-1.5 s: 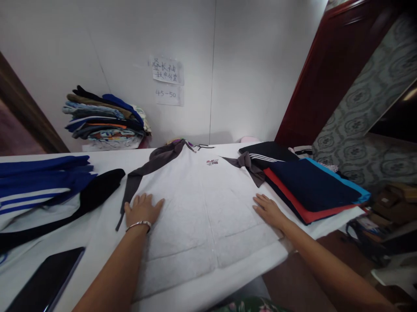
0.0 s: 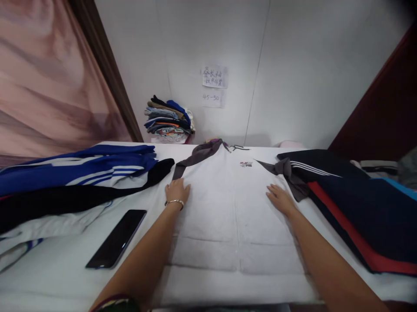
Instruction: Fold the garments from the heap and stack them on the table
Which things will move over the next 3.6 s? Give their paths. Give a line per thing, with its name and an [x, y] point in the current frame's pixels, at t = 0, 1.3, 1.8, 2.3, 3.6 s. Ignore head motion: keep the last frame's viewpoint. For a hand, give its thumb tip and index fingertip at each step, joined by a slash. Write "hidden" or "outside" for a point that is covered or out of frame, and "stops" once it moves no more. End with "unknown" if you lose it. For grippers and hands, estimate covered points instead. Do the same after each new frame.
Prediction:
left hand: [188, 184]/[183, 180] [217, 182]/[212, 175] stops
right hand: [267, 193]/[267, 187] [267, 192]/[266, 187] [288, 177]/[291, 177] unknown

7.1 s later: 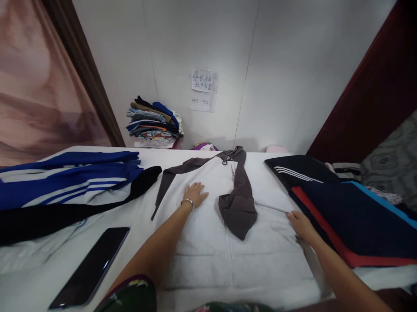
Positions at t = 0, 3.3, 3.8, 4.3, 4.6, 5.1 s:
right hand: [286, 213]/[289, 219] [286, 232]/[285, 220] [302, 246]/[296, 239] [253, 218]/[249, 205] [263, 212]/[261, 203] [248, 171]/[245, 174]

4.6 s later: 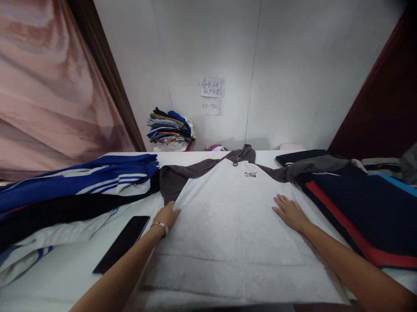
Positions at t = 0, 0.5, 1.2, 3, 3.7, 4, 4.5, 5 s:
white jacket with dark gray sleeves: [235, 217] [235, 211] [233, 208] [237, 209] stops
left hand: [178, 208]/[175, 204] [207, 195]/[204, 188] [206, 197]/[204, 190] [170, 180]/[166, 178] [188, 167]/[188, 164] [206, 179]/[200, 174] [211, 181]/[205, 176] [204, 198]/[201, 190]
right hand: [274, 207]/[273, 199] [257, 167]/[254, 170] [257, 156]/[257, 158] [264, 196]/[264, 189] [263, 195]/[263, 188] [267, 194]/[269, 187] unknown

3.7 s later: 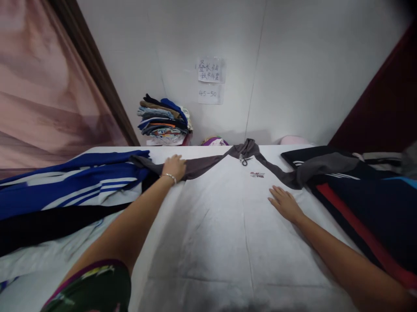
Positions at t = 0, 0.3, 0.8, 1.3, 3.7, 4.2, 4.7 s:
left hand: [185, 168]/[185, 164] [206, 181]/[198, 174] [211, 184]/[204, 176] [204, 204]/[199, 193] [197, 235]/[196, 213] [200, 234]/[199, 212] [199, 229]/[196, 214]

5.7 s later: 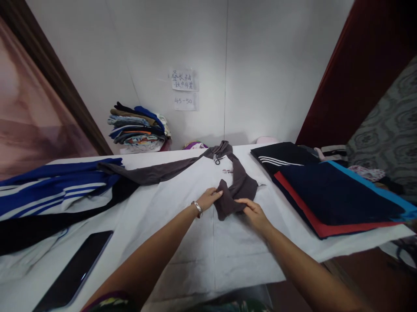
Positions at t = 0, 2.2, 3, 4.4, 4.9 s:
white jacket with dark gray sleeves: [210, 210] [187, 211] [204, 212] [202, 205] [201, 205]
left hand: [224, 192]/[221, 192] [203, 160]/[205, 157] unknown
right hand: [242, 206]/[234, 202] [232, 187]/[232, 187] [234, 163]/[234, 160] [224, 166]/[231, 157] [231, 194]/[237, 180]

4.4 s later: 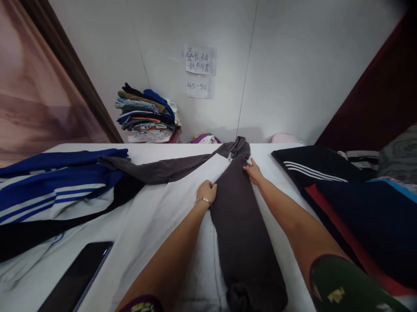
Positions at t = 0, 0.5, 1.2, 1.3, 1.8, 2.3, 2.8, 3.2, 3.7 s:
white jacket with dark gray sleeves: [214, 212] [215, 216] [213, 218] [213, 215] [212, 210] [213, 216] [214, 215] [213, 223] [213, 227]
left hand: [215, 184]/[213, 186] [218, 185]/[210, 184] [210, 195]/[202, 190] [214, 202]/[205, 193] [218, 221]/[209, 201] [220, 222]/[208, 201] [221, 221]/[207, 202] [223, 222]/[210, 205] [216, 251]/[209, 224]
right hand: [242, 168]/[250, 158] [254, 210]/[259, 190] [247, 184]/[252, 175] [246, 171]/[252, 165] [236, 154]/[242, 148] [239, 160]/[241, 152] [223, 177]/[224, 170] [232, 239]/[226, 223] outside

